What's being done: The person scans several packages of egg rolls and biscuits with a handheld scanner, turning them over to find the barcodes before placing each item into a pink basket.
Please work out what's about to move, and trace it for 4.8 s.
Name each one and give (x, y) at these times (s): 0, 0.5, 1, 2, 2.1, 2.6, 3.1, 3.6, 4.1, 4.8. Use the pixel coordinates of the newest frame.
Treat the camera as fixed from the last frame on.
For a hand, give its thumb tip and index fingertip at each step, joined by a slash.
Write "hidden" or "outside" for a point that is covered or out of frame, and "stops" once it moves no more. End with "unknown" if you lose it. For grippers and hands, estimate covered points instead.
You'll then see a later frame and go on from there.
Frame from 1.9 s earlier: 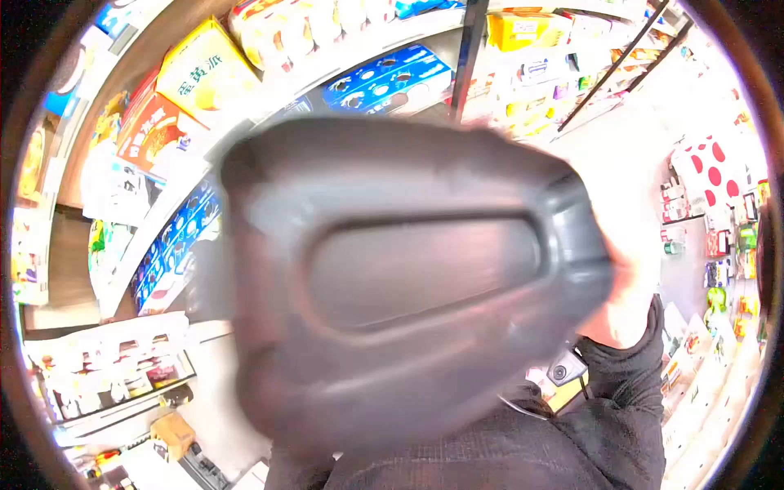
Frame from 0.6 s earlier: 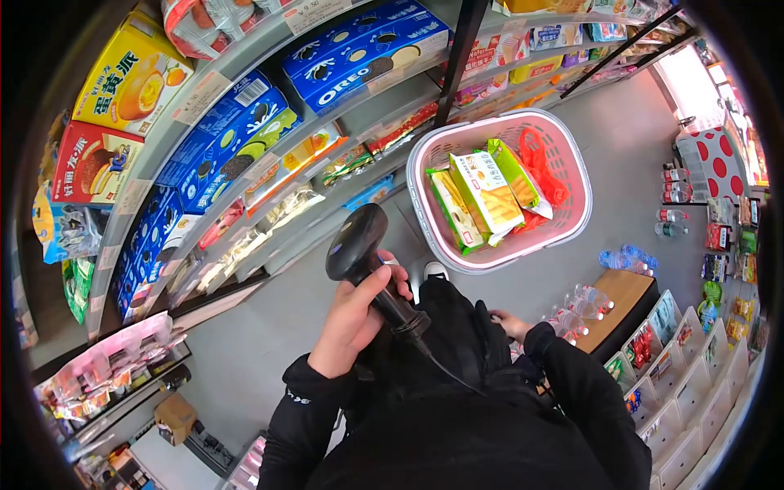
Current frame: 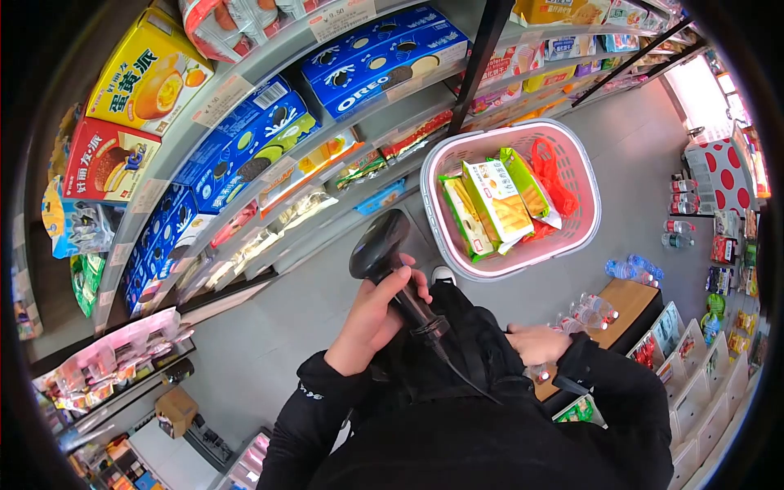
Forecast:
black handheld barcode scanner: (391, 262) (386, 257) (388, 251) (518, 290) (510, 300) (561, 262) (584, 226) (562, 219) (560, 229) (498, 288)
left hand: (404, 269)/(411, 261) (399, 265)/(408, 257) (392, 259)/(411, 247) (262, 329)/(265, 315) (265, 326)/(269, 314) (448, 204)/(454, 198) (487, 193)/(489, 188) (495, 214)/(477, 211) (473, 219)/(473, 207) (378, 269)/(385, 260)
right hand: (502, 367)/(486, 354) (501, 367)/(493, 345) (522, 334)/(521, 329) (518, 325)/(506, 293) (509, 338)/(496, 299) (556, 278)/(548, 264) (582, 236)/(578, 235) (561, 232)/(558, 228) (558, 243)/(555, 238) (492, 301)/(488, 286)

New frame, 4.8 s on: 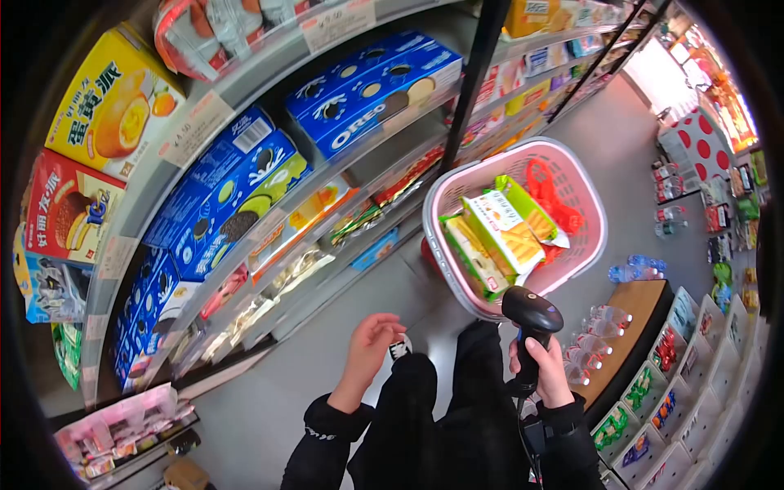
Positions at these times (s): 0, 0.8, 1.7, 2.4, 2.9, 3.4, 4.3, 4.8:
black handheld barcode scanner: (532, 323) (606, 285) (449, 453) outside (432, 462) (469, 466) (535, 347) (456, 346)
white and lime egg roll pack: (503, 232) (507, 230) (322, 428) (274, 481) (308, 478) (322, 475) (328, 426) (388, 427)
left hand: (394, 328)/(400, 317) (506, 244)/(493, 246) (283, 414)/(333, 385) (276, 470)/(330, 460) (303, 463)/(363, 456) (319, 461)/(373, 449) (320, 422)/(287, 365) (378, 428)/(349, 378)
right hand: (529, 338)/(519, 324) (605, 296)/(596, 290) outside/(424, 447) outside outside/(457, 462) outside/(472, 474) (518, 404)/(490, 348) (466, 384)/(443, 349)

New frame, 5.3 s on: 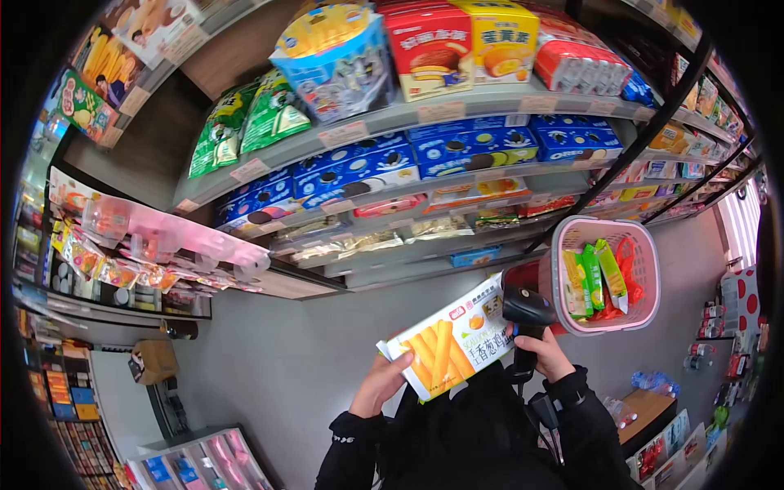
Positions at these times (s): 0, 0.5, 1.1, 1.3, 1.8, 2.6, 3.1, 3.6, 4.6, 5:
black handheld barcode scanner: (527, 317) (453, 316) (468, 301) (467, 291) (464, 275) (501, 283) (510, 302) (502, 304) (540, 361) (607, 343)
white and lime egg roll pack: (450, 341) (397, 324) (425, 306) (427, 301) (429, 280) hidden hidden hidden hidden hidden
left hand: (408, 352)/(413, 336) (368, 325)/(369, 315) (403, 305)/(404, 295) (406, 299)/(407, 290) (412, 282)/(411, 272) (399, 248)/(398, 246) (399, 253)/(398, 250) (406, 263)/(404, 258) (416, 293)/(423, 286) (509, 293)/(511, 288)
right hand: (516, 341)/(512, 320) (449, 333)/(446, 320) (464, 308)/(459, 305) (464, 298)/(460, 295) (462, 280)/(456, 279) (495, 294)/(492, 290) (500, 313)/(500, 309) (493, 315)/(494, 310) (524, 377)/(526, 374) (600, 356)/(597, 352)

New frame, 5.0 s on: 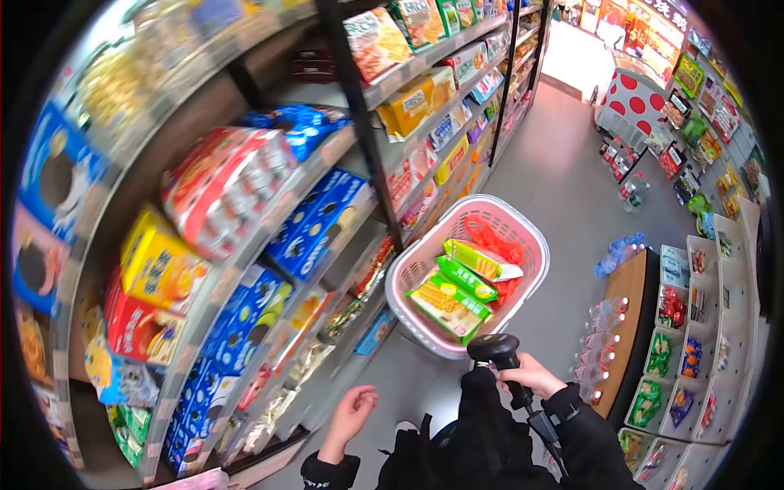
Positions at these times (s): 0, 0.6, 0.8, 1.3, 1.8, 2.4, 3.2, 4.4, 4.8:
black handheld barcode scanner: (499, 356) (551, 245) (551, 247) (546, 254) (537, 255) (541, 259) (538, 266) hidden hidden
left hand: (371, 397)/(373, 388) (474, 263)/(466, 266) (486, 262)/(483, 271) (477, 262)/(478, 269) (458, 292)/(458, 290) (490, 255)/(484, 263) (480, 277)/(458, 283) (474, 268)/(449, 272) (467, 275)/(447, 272)
right hand: (499, 376)/(495, 371) (553, 257)/(546, 257) (554, 257)/(547, 257) (549, 264)/(541, 263) (541, 267)/(534, 265) (544, 272)/(538, 269) (542, 279)/(534, 277) (542, 287)/(534, 284) (541, 303)/(535, 299)

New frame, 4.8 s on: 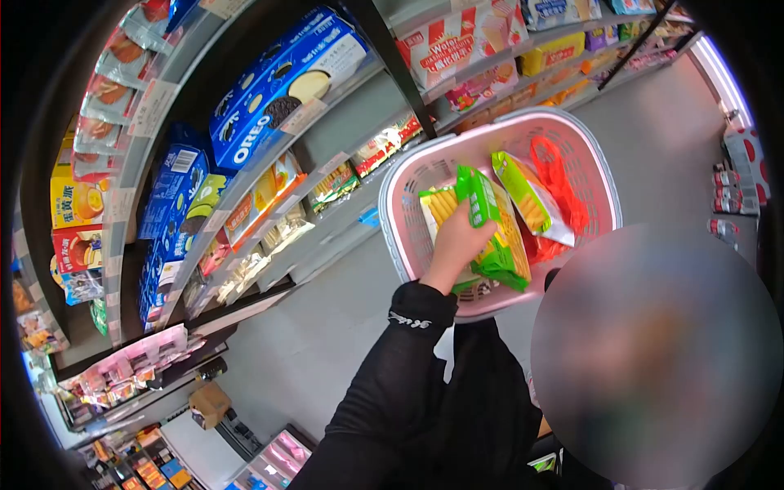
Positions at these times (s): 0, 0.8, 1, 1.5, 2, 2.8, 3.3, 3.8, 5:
black handheld barcode scanner: hidden (494, 399) (500, 404) (574, 328) (584, 256) (576, 217) (567, 227) (587, 266) (565, 430)
green egg roll pack: (492, 228) (442, 300) (446, 299) (507, 246) (517, 215) (515, 189) (509, 195) (514, 233) (450, 322)
left hand: (493, 223)/(473, 200) (424, 294)/(419, 263) (426, 295)/(421, 266) (486, 248)/(474, 224) (496, 231)/(483, 218) (496, 200)/(497, 193) (484, 209)/(483, 197) (475, 256)/(474, 230) (407, 309)/(448, 296)
right hand: (561, 328)/(559, 312) (473, 419)/(481, 399) (477, 425)/(484, 406) (553, 352)/(556, 330) (574, 280)/(574, 261) (566, 232)/(564, 220) (556, 242)/(554, 229) (576, 287)/(573, 267) (521, 472)/(539, 387)

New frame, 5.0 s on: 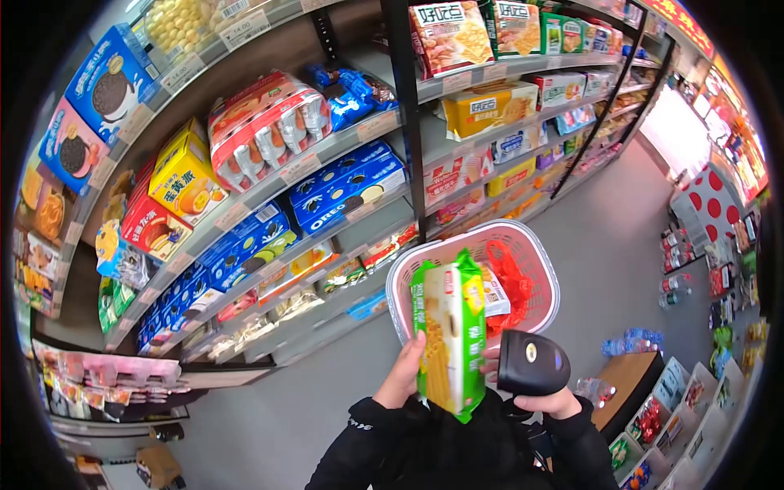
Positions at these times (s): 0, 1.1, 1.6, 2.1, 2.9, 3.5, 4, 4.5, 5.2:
black handheld barcode scanner: (533, 364) (282, 451) (283, 466) (316, 445) (359, 405) (318, 386) (326, 359) (342, 328) (339, 319)
green egg roll pack: (450, 336) (243, 419) (245, 426) (277, 395) (305, 389) (295, 381) (309, 360) (317, 326) (308, 322)
left hand: (421, 332)/(444, 328) (244, 423)/(277, 418) (251, 440)/(279, 432) (255, 398)/(278, 394) (303, 419)/(303, 398) (294, 396)/(299, 387) (305, 371)/(310, 367) (312, 338)/(316, 333) (308, 325)/(312, 322)
right hand: (517, 401)/(510, 344) (304, 477)/(290, 455) outside/(289, 468) (310, 471)/(309, 451) (359, 433)/(355, 404) (318, 403)/(318, 399) (322, 370)/(325, 368) (342, 336)/(338, 335) (338, 333)/(339, 328)

